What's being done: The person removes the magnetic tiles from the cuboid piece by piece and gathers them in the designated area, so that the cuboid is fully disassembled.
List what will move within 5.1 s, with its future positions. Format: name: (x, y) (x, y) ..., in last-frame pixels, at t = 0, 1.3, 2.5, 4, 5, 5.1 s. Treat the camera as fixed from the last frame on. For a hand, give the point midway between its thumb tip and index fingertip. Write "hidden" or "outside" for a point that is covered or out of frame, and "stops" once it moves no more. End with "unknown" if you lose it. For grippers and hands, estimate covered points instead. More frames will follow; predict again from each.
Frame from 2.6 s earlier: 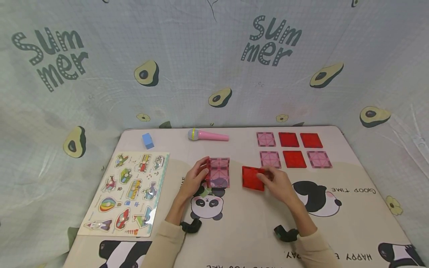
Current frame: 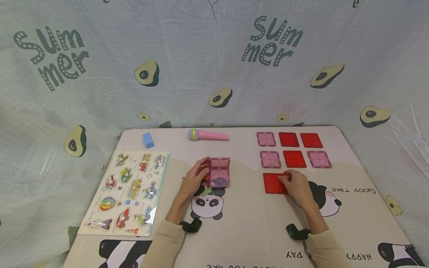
pink square magnetic tile: (220, 162) (220, 162) (220, 163) (221, 157) (237, 155) (240, 154)
right hand: (279, 177) (255, 160) (225, 160) (226, 158) (241, 155) (244, 155)

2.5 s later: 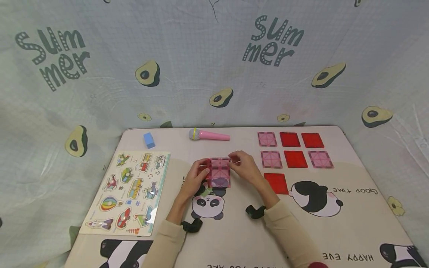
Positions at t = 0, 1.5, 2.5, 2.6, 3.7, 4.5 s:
pink square magnetic tile: (221, 163) (222, 157) (238, 155) (241, 154) (273, 160) (298, 167)
right hand: (225, 160) (227, 158) (242, 155) (245, 155) (279, 157) (305, 163)

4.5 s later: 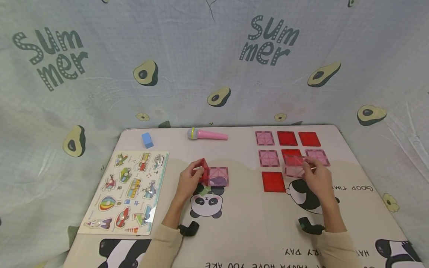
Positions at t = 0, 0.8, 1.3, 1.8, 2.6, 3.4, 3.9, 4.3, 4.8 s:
pink square magnetic tile: (295, 165) (300, 177) (300, 180) stops
left hand: (200, 163) (201, 165) (200, 164) (197, 163) (196, 165) (193, 166) (191, 166) (191, 167) (195, 168)
right hand: (302, 161) (306, 171) (305, 174) (304, 178) (301, 174) (261, 164) (243, 167) (233, 171) (230, 172)

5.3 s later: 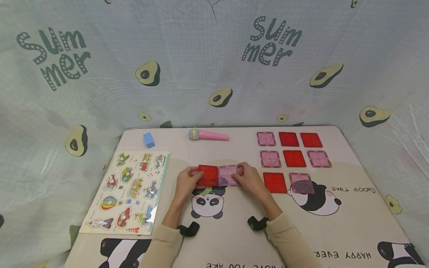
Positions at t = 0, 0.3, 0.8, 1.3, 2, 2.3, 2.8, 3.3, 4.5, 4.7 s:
pink square magnetic tile: (228, 176) (229, 176) (231, 174) (242, 170) (267, 167) (278, 166) (295, 165) (312, 170) (328, 181) (328, 181)
red square magnetic tile: (208, 176) (208, 176) (208, 176) (208, 177) (207, 178) (210, 180) (221, 185) (235, 192) (262, 211) (266, 213)
left hand: (199, 170) (199, 171) (198, 172) (197, 173) (197, 173) (199, 175) (210, 181) (223, 190) (250, 207) (253, 208)
right hand: (232, 171) (231, 170) (232, 168) (245, 166) (272, 163) (284, 162) (303, 162) (320, 166) (338, 177) (338, 178)

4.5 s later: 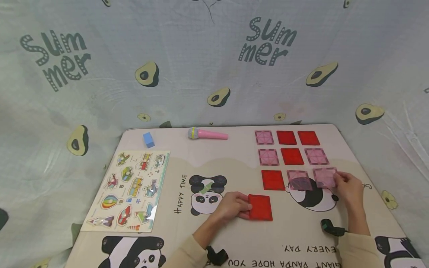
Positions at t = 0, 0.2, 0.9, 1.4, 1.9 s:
red square magnetic tile: (260, 208) (264, 209) (274, 211) (278, 211) (278, 211)
left hand: (248, 204) (252, 205) (263, 209) stops

